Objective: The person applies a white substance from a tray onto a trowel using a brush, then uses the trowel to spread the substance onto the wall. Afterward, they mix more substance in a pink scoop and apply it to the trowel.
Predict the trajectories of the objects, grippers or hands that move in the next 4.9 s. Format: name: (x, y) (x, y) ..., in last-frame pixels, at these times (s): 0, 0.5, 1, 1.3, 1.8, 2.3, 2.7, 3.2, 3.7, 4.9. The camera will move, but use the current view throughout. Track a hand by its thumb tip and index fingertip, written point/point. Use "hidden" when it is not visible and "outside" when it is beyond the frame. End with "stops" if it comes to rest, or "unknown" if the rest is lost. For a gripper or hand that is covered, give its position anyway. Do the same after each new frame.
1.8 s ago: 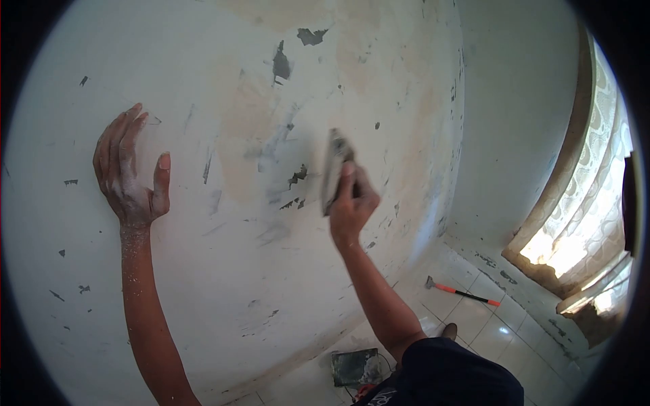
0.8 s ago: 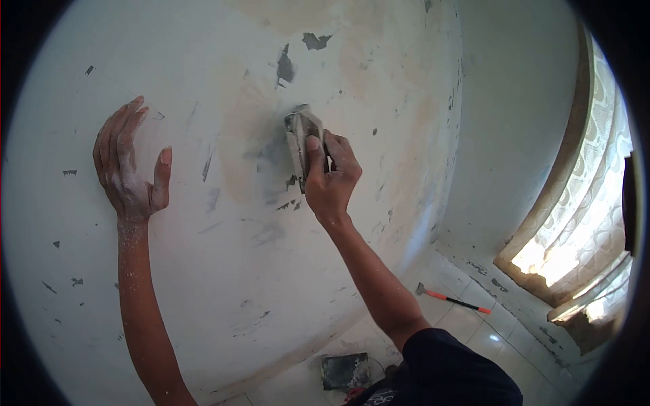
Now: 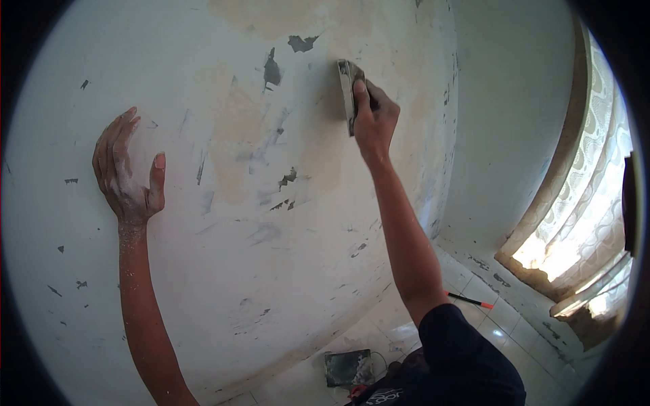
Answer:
gray rectangular hand sander (sanding trowel): (350, 95) (324, 176) (316, 198) (345, 170) (332, 138) (352, 114) (324, 160) (305, 78) (286, 77) (237, 116)
left hand: (158, 147)/(137, 115) (161, 147)/(140, 116) (160, 148)/(137, 118) (159, 150)/(138, 118) (158, 150)/(136, 118) (156, 150)/(133, 120) (161, 149)/(137, 117) (154, 152)/(130, 120) stops
right hand: (360, 84)/(359, 84) (335, 173)/(332, 168) (322, 195)/(324, 188) (354, 165)/(352, 164) (339, 140)/(347, 135) (364, 110)/(362, 105) (338, 163)/(338, 151) (314, 70)/(322, 65) (291, 67)/(297, 61) (243, 122)/(253, 105)

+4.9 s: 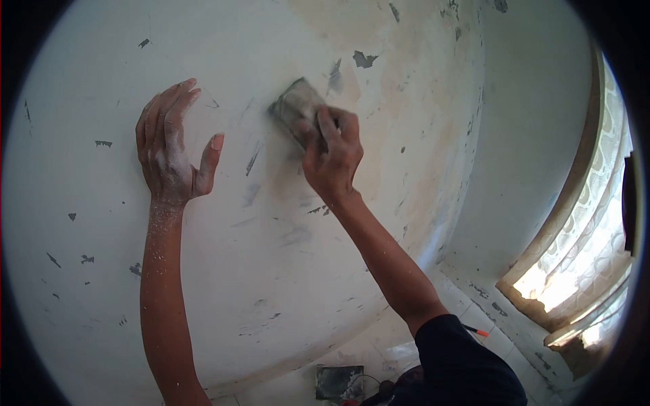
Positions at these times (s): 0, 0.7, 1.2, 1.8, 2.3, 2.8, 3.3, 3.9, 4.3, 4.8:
gray rectangular hand sander (sanding trowel): (304, 115) (342, 120) (396, 106) (407, 89) (378, 141) (352, 142) (285, 58) (314, 39) (255, 135) (246, 106)
left hand: (215, 132)/(198, 91) (217, 129)/(199, 89) (215, 130)/(198, 88) (216, 129)/(198, 88) (215, 126)/(197, 86) (218, 128)/(197, 86) (189, 126)/(162, 95) (166, 128)/(126, 104) (167, 125)/(128, 106) (169, 128)/(132, 104)
right hand: (309, 122)/(321, 108) (358, 122)/(358, 109) (402, 101)/(406, 99) (414, 82)/(412, 83) (388, 135)/(389, 128) (365, 149)/(371, 136) (291, 58)/(304, 50) (325, 30)/(332, 22) (277, 137)/(269, 118) (255, 117)/(258, 97)

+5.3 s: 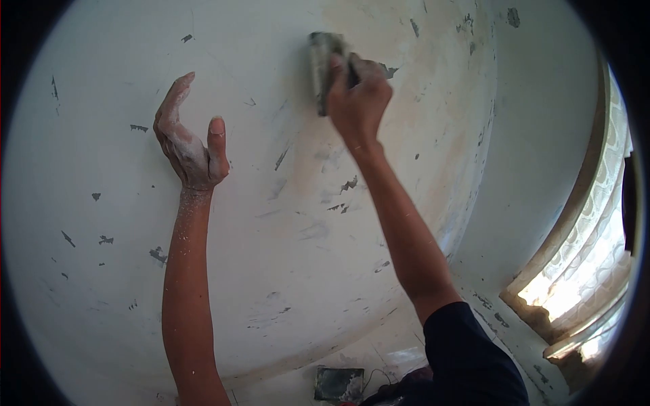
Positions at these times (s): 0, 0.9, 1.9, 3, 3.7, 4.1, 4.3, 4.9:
gray rectangular hand sander (sanding trowel): (329, 71) (379, 160) (377, 222) (355, 257) (404, 268) (402, 271) (407, 255) (376, 230)
left hand: (217, 116)/(185, 89) (232, 113)/(208, 87) (234, 114)/(214, 93) (243, 116)/(224, 83) (248, 117)/(233, 92) (245, 120)/(236, 96) (249, 121)/(239, 97) (251, 122)/(243, 97)
right hand: (337, 65)/(344, 60) (382, 167)/(393, 160) (386, 227)/(390, 216) (362, 258)/(364, 250) (411, 272)/(398, 260) (408, 274)/(399, 262) (415, 258)/(405, 246) (385, 232)/(377, 222)

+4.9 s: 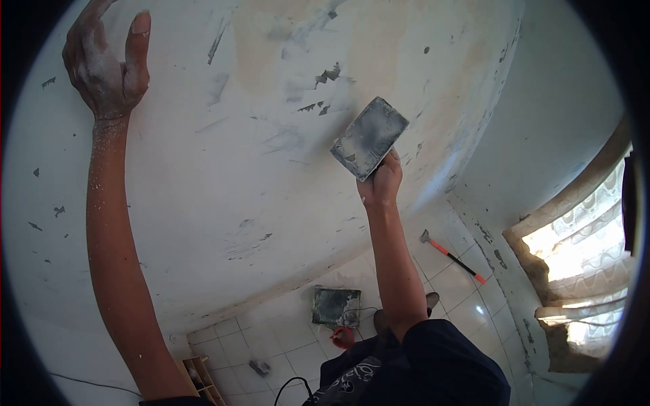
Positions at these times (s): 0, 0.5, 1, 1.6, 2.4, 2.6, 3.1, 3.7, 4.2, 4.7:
gray rectangular hand sander (sanding trowel): (370, 139) (355, 129) (350, 164) (318, 187) (333, 180) (334, 147) (341, 161) (338, 215) (391, 201) (343, 145)
right hand: (382, 143)/(372, 128) (367, 128)/(359, 119) (361, 163)/(363, 152) (325, 198)/(321, 180) (342, 185)/(347, 174) (344, 157)/(347, 141) (351, 165)/(357, 149) (351, 211)/(342, 201) (404, 200)/(387, 186) (352, 150)/(361, 136)

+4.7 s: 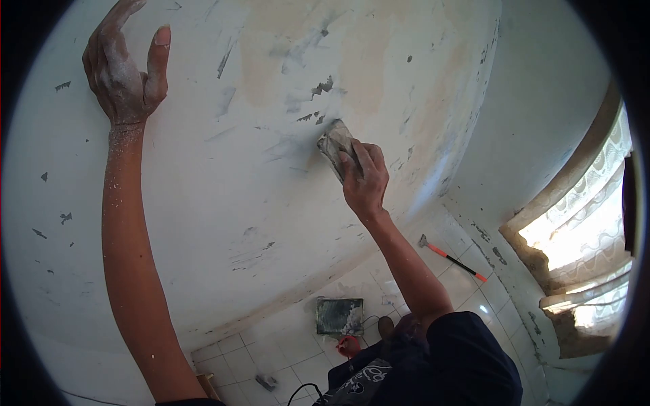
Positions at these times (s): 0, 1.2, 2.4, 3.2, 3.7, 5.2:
gray rectangular hand sander (sanding trowel): (338, 150) (332, 241) (479, 245) (502, 291) (507, 304) (466, 364)
left hand: (165, 21)/outside (163, 22)/outside (476, 289)/(454, 266) (496, 311)/(489, 302) (504, 322)/(495, 311) (459, 382)/(454, 373)
right hand: (347, 154)/(355, 141) (337, 236)/(336, 227) (503, 236)/(487, 233) (520, 287)/(506, 282) (523, 305)/(512, 299) (484, 367)/(475, 359)

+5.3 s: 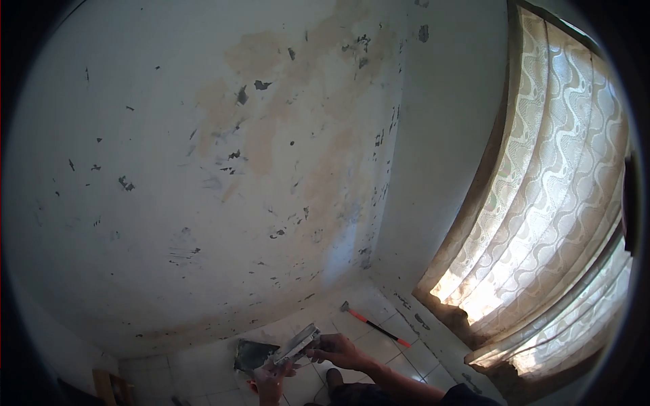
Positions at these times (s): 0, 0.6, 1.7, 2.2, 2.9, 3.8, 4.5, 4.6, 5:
gray rectangular hand sander (sanding trowel): (295, 346) (320, 339) (316, 357) (318, 362) (307, 371) (221, 400) (242, 380) (242, 378) (247, 369)
left hand: (289, 361)/(290, 357) (307, 353)/(310, 351) (317, 374)/(314, 369) (318, 382)/(314, 376) (311, 391)/(306, 383) outside (237, 396)/(235, 388) (237, 393)/(236, 385) (244, 382)/(241, 377)
right hand: (310, 352)/(307, 349) (334, 343)/(329, 340) (333, 352)/(327, 353) (333, 359)/(330, 361) (325, 368)/(322, 368) outside/(241, 405) (257, 388)/(256, 385) (256, 386)/(256, 382) (259, 370)/(262, 369)

